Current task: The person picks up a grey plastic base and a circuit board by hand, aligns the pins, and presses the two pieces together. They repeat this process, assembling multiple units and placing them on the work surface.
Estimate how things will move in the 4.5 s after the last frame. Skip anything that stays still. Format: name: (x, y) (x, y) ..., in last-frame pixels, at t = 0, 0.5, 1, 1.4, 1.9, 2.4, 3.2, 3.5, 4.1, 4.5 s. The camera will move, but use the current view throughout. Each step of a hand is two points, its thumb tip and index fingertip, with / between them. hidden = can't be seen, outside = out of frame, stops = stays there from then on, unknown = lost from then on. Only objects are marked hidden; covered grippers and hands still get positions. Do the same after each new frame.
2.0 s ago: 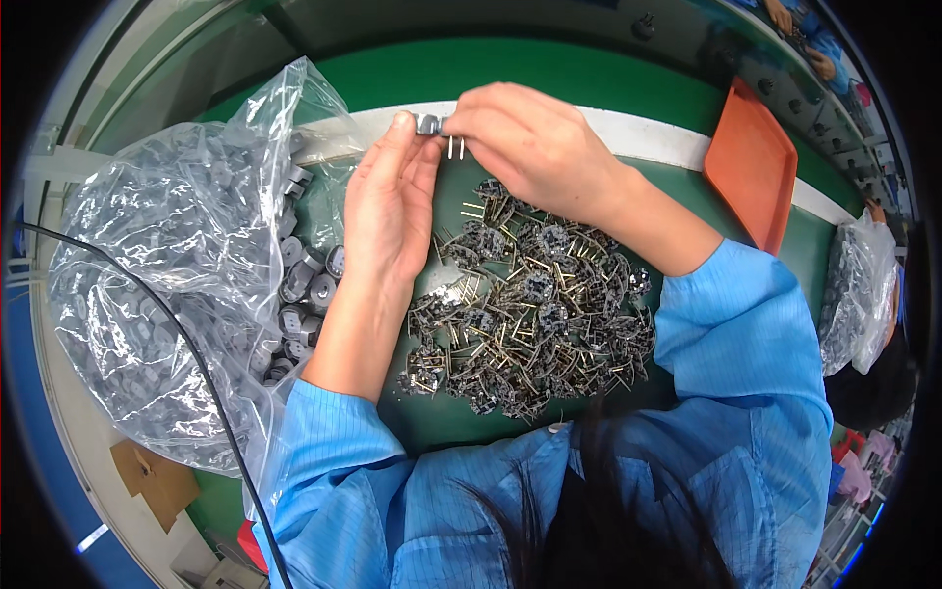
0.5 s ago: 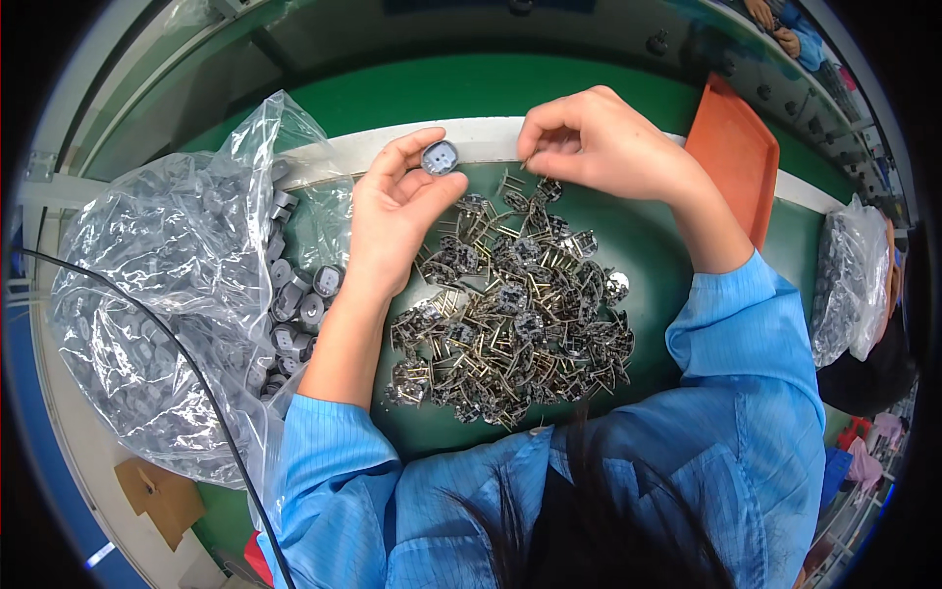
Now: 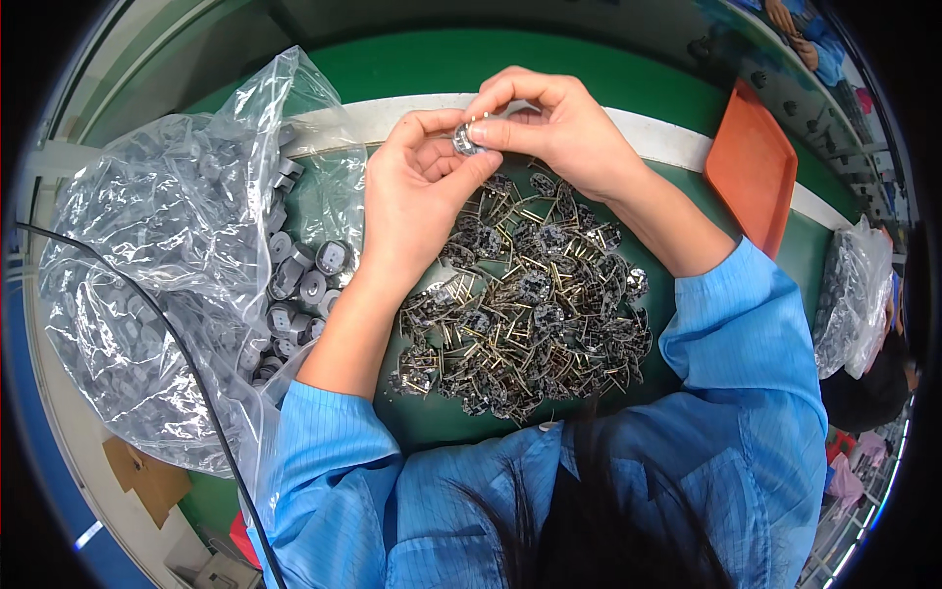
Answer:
grey plastic base: (465, 140) (480, 150) (473, 98) hidden hidden hidden hidden hidden hidden hidden
round circuit board with pins: (468, 137) (483, 148) (476, 97) hidden hidden hidden hidden hidden hidden hidden
grey plastic base: hidden hidden hidden hidden (395, 169) (441, 144) (471, 145) (484, 148) (474, 116) (468, 45)
round circuit board with pins: hidden hidden hidden (577, 187) (577, 183) (465, 131) (476, 144) (485, 147) (475, 126) (468, 48)
grey plastic base: hidden hidden hidden hidden hidden (424, 164) (427, 148) (437, 152) (432, 132) (424, 122)
left hand: (491, 157)/(465, 120) (497, 171)/(486, 125) (474, 178)/(458, 119) (338, 294)/(324, 258) (404, 180)/(395, 141) (472, 150)/(441, 100) (469, 164)/(461, 126) (477, 168)/(471, 125) (457, 138)/(452, 115) (405, 115)/(422, 113)
right hand: (471, 131)/(468, 124) (491, 148)/(478, 130) (491, 104)/(481, 90) outside (579, 179)/(569, 159) (453, 126)/(449, 119) (467, 133)/(474, 125) (479, 135)/(482, 130) (477, 134)/(474, 116) (485, 45)/(475, 34)

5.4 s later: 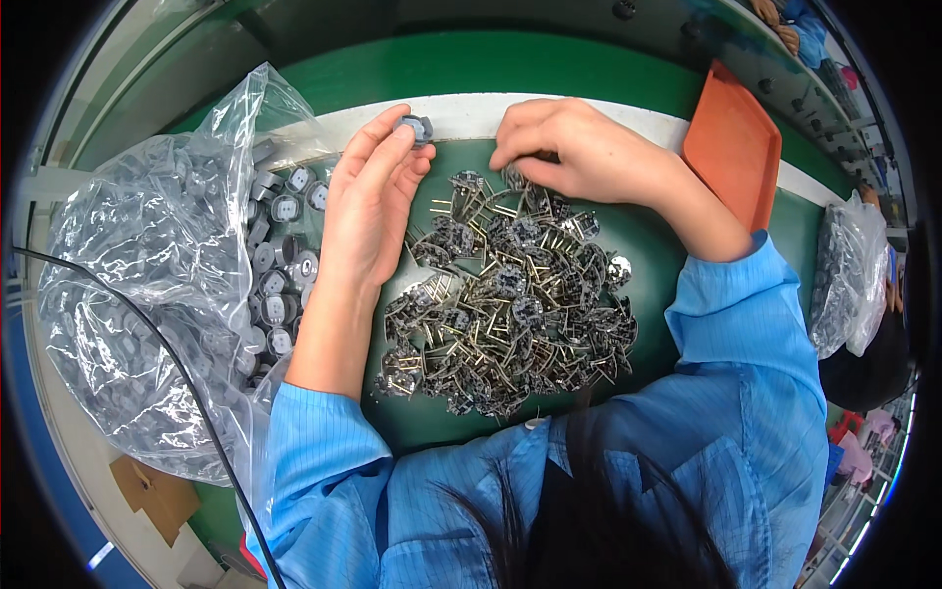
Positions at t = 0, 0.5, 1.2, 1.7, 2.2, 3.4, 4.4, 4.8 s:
grey plastic base: (415, 130) (442, 145) (443, 148) (448, 154) (454, 157) outside hidden hidden
round circuit board with pins: (517, 175) (482, 115) (444, 144) (451, 153) (456, 155) (461, 1) hidden hidden
grey plastic base: hidden hidden hidden hidden hidden (328, 204) (402, 128) (415, 137)
round circuit board with pins: hidden hidden hidden hidden hidden hidden (467, 183) (469, 147)
left hand: (401, 130)/(407, 108) (455, 166)/(436, 120) (461, 173)/(442, 124) (463, 178)/(453, 128) (463, 183)/(457, 135) (303, 215)/(316, 182) (404, 150)/(393, 122) (416, 159)/(406, 125)
right hand: (526, 166)/(498, 163) (483, 116)/(454, 109) (436, 134)/(427, 121) (457, 157)/(439, 134) (470, 155)/(446, 138) outside (477, 174)/(450, 172) (476, 143)/(466, 134)

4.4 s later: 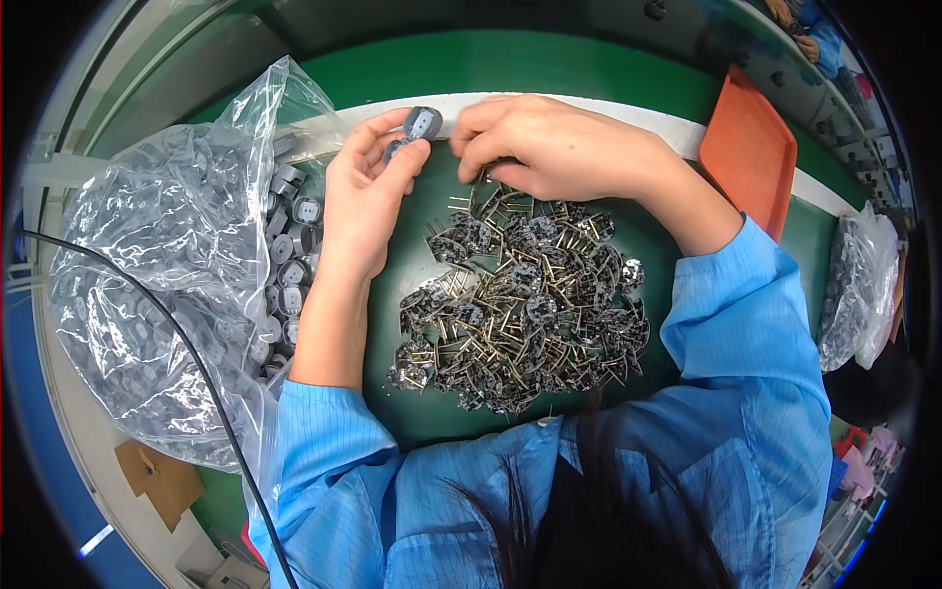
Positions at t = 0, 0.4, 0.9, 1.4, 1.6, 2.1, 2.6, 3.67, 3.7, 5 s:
grey plastic base: (422, 124) (435, 133) (432, 127) (405, 123) (401, 122) (436, 136) (452, 139) (465, 128) (464, 131) hidden
round circuit board with pins: (486, 180) (489, 145) (490, 164) (455, 166) (463, 177) (436, 132) (453, 137) (467, 134) (466, 135) hidden
grey plastic base: (396, 152) (405, 157) (404, 154) (380, 153) (376, 154) (407, 153) (415, 154) (429, 140) stops
left hand: (424, 145)/(414, 117) (436, 154)/(426, 121) (435, 146)/(426, 116) (407, 145)/(394, 118) (403, 143)/(391, 117) (439, 153)/(423, 116) (450, 162)/(438, 122) (429, 146)/(427, 123) (418, 140)/(422, 123) (455, 156)/(423, 116)
right hand: (497, 171)/(469, 169) (496, 140)/(486, 131) (514, 157)/(488, 148) (503, 148)/(459, 159) (486, 168)/(454, 179) (438, 124)/(427, 115) (452, 137)/(447, 123) (468, 138)/(461, 116) (468, 136)/(462, 112) (485, 147)/(506, 134)

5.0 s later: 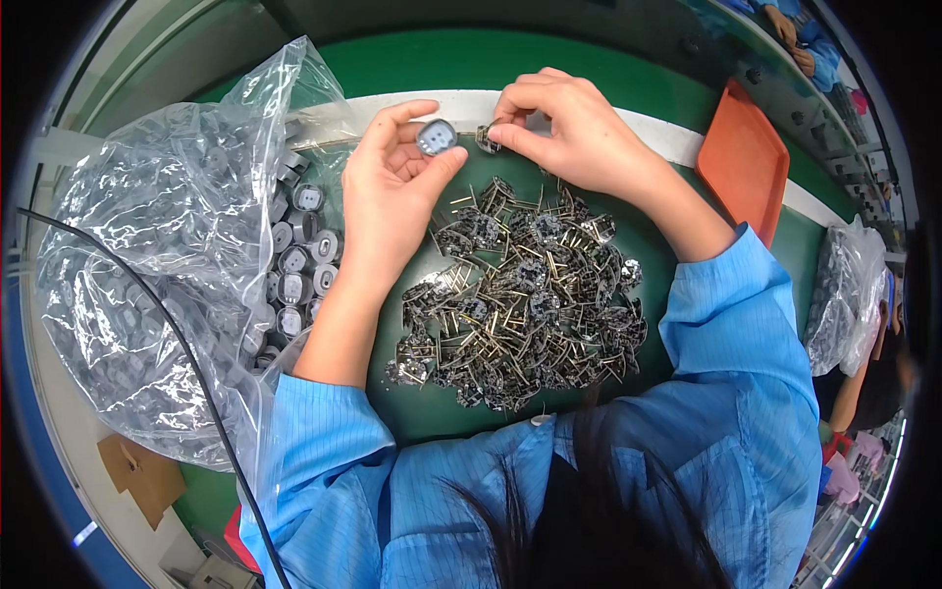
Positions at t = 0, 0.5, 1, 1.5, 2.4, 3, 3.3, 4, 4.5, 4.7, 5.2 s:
grey plastic base: (436, 138) (461, 150) (466, 148) hidden hidden hidden hidden hidden hidden hidden hidden
round circuit board with pins: (487, 138) (462, 145) (469, 148) hidden hidden hidden hidden hidden hidden hidden hidden
grey plastic base: hidden hidden hidden hidden (410, 151) (457, 153) (459, 150) (457, 150) (463, 153) (467, 151) hidden
round circuit board with pins: hidden hidden hidden (545, 162) (537, 149) (525, 162) (542, 165) (459, 141) (471, 150) (474, 148) hidden
grey plastic base: hidden hidden hidden hidden (396, 168) (434, 172) (434, 166) (427, 161) (436, 165) (439, 164) (439, 156)
left hand: (465, 150)/(435, 109) (475, 166)/(459, 132) (480, 167)/(463, 125) (391, 191)/(393, 169) (417, 168)/(410, 130) (466, 175)/(463, 133) (467, 165)/(453, 129) (471, 168)/(446, 133) (474, 170)/(466, 128) (473, 173)/(467, 123) (471, 164)/(455, 131)
right hand: (495, 143)/(515, 132) (478, 136)/(481, 122) (473, 147)/(470, 132) outside (550, 162)/(528, 131) (536, 175)/(534, 151) (560, 150)/(532, 131) (469, 138)/(478, 132) (472, 151)/(469, 122) (476, 156)/(467, 128) outside

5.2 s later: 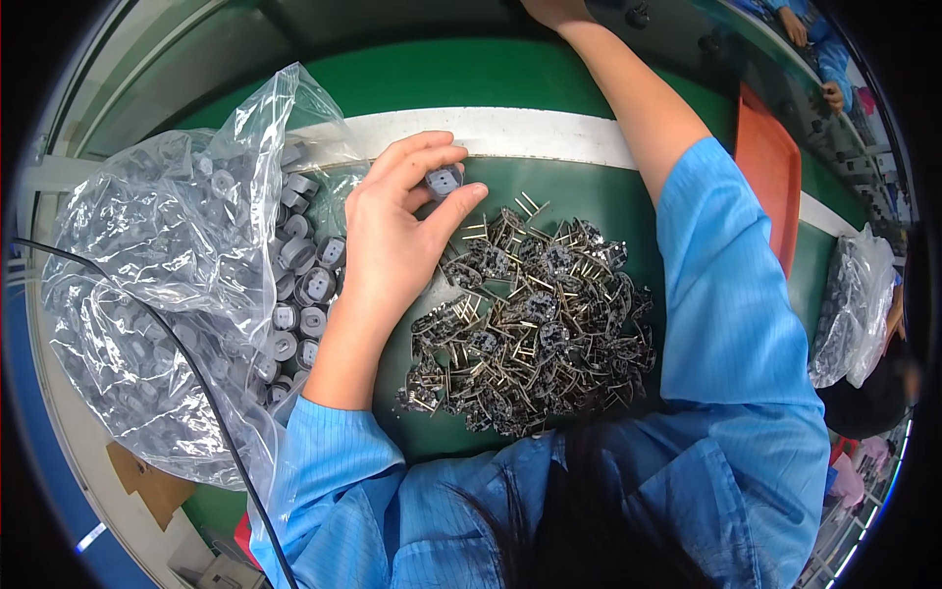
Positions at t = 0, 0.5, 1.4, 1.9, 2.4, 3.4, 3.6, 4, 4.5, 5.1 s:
grey plastic base: (443, 181) (455, 159) (450, 176) (467, 182) (470, 186) (464, 183) (477, 189) (476, 19) hidden hidden
round circuit board with pins: hidden (530, 203) (456, 176) (467, 181) (473, 184) (469, 182) (482, 187) (478, 20) hidden hidden
grey plastic base: hidden hidden hidden hidden hidden hidden (450, 210) (450, 210) (441, 184) (449, 172)
round circuit board with pins: hidden hidden hidden hidden hidden hidden hidden (495, 184) (495, 184) (497, 161)
left hand: (477, 189)/(459, 154) (468, 176)/(459, 134) (474, 184)/(452, 150) (485, 198)/(464, 161) (492, 205)/(467, 160) (490, 197)/(465, 159) (491, 204)/(477, 166) (426, 182)/(400, 130) (444, 202)/(437, 161) (463, 192)/(447, 153)
right hand: outside (525, 199)/(541, 189) (463, 169)/(463, 153) (472, 175)/(485, 158) (470, 179)/(483, 165) (470, 194)/(467, 170) (479, 194)/(475, 168) (475, 13)/(486, 9) outside (499, 183)/(492, 163)

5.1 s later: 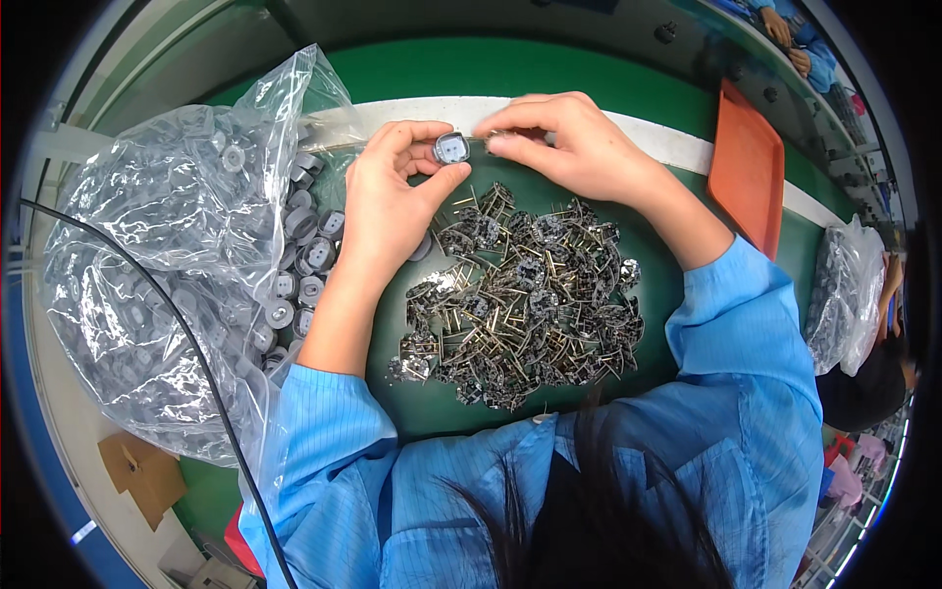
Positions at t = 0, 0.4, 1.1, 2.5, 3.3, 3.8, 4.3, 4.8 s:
round circuit board with pins: (495, 141) (461, 148) (460, 145) hidden hidden hidden hidden hidden
grey plastic base: (419, 246) (419, 246) hidden (441, 151) (454, 166) (453, 155) hidden hidden
round circuit board with pins: hidden hidden hidden (504, 138) (455, 161) (459, 154) hidden hidden
grey plastic base: hidden hidden hidden hidden hidden hidden (301, 219) (387, 145)
left hand: (463, 171)/(448, 135) (472, 170)/(460, 130) (466, 166)/(458, 125) (450, 177)/(440, 133) (474, 178)/(450, 145) (467, 175)/(450, 131) (300, 239)/(281, 203) (395, 151)/(389, 121)
right hand: (496, 162)/(490, 145) (462, 146)/(473, 133) (465, 143)/(452, 120) (510, 143)/(499, 133) (452, 157)/(449, 138) (461, 155)/(454, 137) outside (506, 215)/(487, 203)

